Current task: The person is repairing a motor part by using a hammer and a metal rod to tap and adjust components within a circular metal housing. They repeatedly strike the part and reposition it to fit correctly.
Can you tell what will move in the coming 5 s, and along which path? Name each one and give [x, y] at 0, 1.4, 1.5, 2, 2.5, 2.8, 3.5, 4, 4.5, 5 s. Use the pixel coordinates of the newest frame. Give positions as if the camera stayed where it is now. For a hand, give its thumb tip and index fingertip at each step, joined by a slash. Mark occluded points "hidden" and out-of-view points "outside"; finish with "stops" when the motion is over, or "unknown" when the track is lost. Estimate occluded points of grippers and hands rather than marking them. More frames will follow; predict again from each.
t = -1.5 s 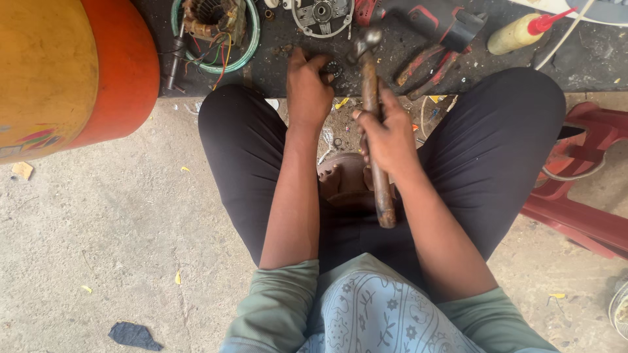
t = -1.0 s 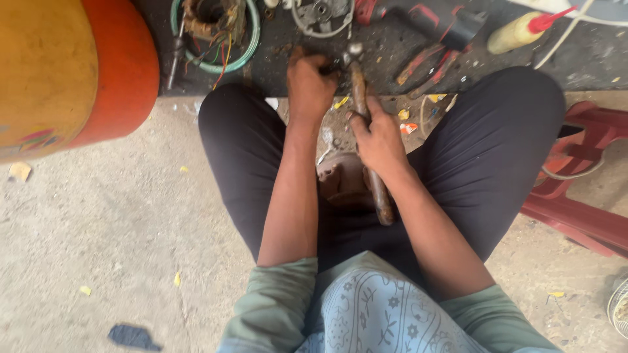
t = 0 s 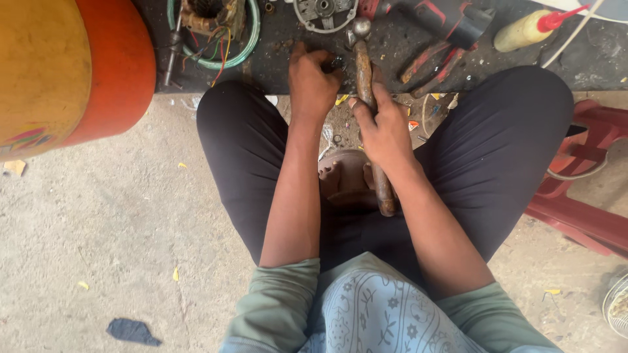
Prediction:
ball-peen hammer with wooden handle: [370, 114] [369, 116] [372, 118] [384, 115] [376, 105] stops
small toothed metal retainer ring: [337, 64] [333, 65] [332, 67] [333, 65] [332, 40] [343, 49] [367, 76] [362, 79] [329, 69] [326, 68]
round metal motor end housing: [325, 7] [325, 7] [325, 7] [325, 7] [325, 7] [325, 7] [319, 6] [316, 49] [326, 63] [329, 63]
left hand: [336, 70]/[330, 55] [334, 72]/[335, 56] [335, 72]/[334, 56] [331, 77]/[326, 65] [327, 55]/[325, 53] [332, 62]/[332, 61] [314, 28]/[297, 26] [295, 57]/[295, 47] [301, 74]/[297, 53] [303, 83]/[319, 54]
right hand: [354, 103]/[362, 91] [350, 99]/[365, 70] [355, 103]/[365, 84] [371, 107]/[393, 66] [360, 106]/[388, 61] [358, 96]/[374, 60] [369, 85]/[373, 61] [357, 94]/[369, 67] [322, 85]/[330, 63] [330, 83]/[333, 63]

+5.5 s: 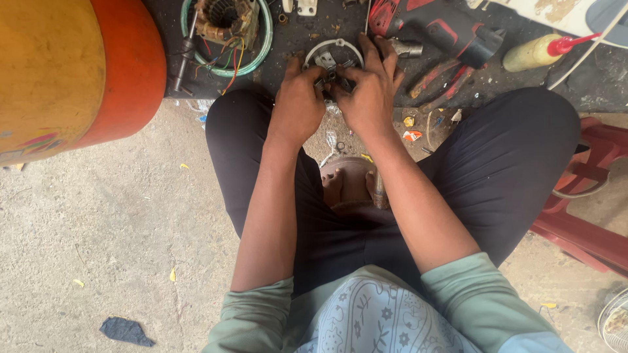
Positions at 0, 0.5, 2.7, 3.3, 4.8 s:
short flat metal tool: hidden hidden [373, 33] [358, 51] [355, 60]
left hand: [311, 89]/[322, 70] [318, 88]/[327, 75] [338, 87]/[334, 82] [339, 90]/[335, 67] [337, 92]/[335, 81]
right hand: [332, 93]/[337, 73] [339, 91]/[339, 73] outside/[412, 4] outside/[384, 40] [371, 15]/[385, 53]

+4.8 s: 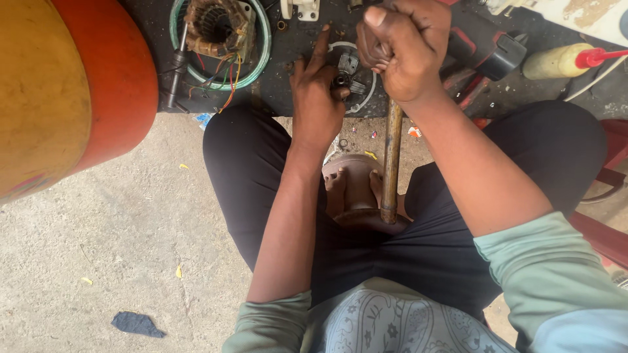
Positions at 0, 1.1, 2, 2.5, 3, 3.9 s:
right hand: [379, 15]/[393, 54] [359, 30]/[372, 59] [362, 29]/[377, 59] [360, 29]/[372, 56] [353, 41]/[364, 62] [373, 24]/[388, 54]

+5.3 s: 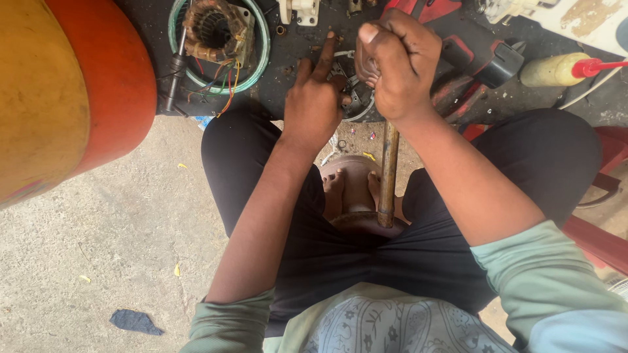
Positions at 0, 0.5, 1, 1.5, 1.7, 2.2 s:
left hand: [341, 101]/[344, 88] [339, 101]/[343, 87] [338, 99]/[341, 89] [339, 96]/[343, 87] [330, 93]/[343, 81] [348, 79]/[349, 67]
right hand: [372, 30]/[383, 61] [369, 31]/[381, 60] [366, 30]/[376, 59] [358, 25]/[367, 53] [355, 17]/[360, 45] [344, 26]/[360, 55]

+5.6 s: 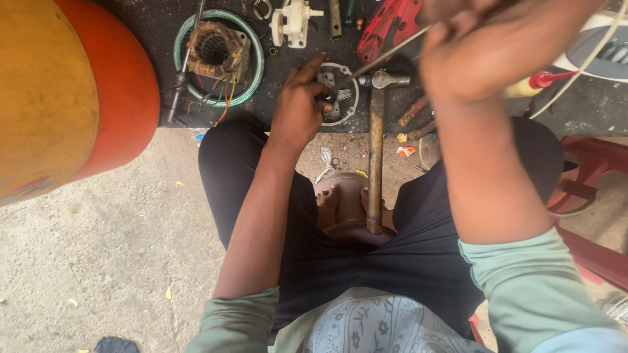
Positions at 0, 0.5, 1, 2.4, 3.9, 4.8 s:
long green-handled screwdriver: hidden [393, 48] [386, 51] [377, 47] [378, 43] [384, 66]
left hand: [326, 109]/[327, 94] [327, 110]/[327, 101] [328, 113]/[327, 102] [332, 115]/[328, 101] [330, 115]/[337, 101] [329, 115]/[337, 104]

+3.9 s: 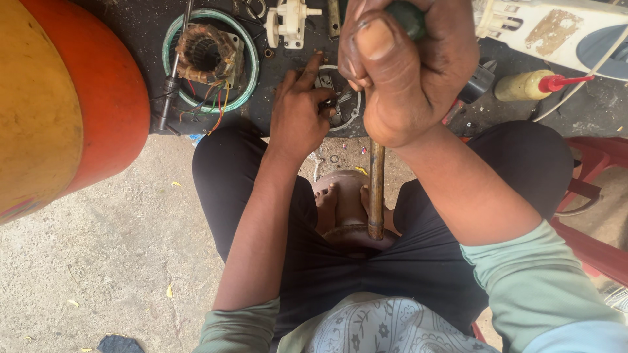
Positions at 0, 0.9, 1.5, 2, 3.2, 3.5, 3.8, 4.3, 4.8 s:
long green-handled screwdriver: [383, 51] [389, 77] hidden hidden [387, 69] [389, 57] [387, 73] [395, 54] [390, 49]
left hand: [328, 113]/[335, 99] [327, 112]/[335, 101] [327, 108]/[340, 95] [322, 113]/[334, 92] stops
right hand: [382, 36]/[365, 20] [429, 59]/[366, 50] [353, 48]/[336, 80] [371, 76]/[346, 85] [411, 43]/[382, 70] [387, 64]/[369, 77] [402, 53]/[378, 70] [392, 60]/[368, 77] [381, 56]/[358, 76]

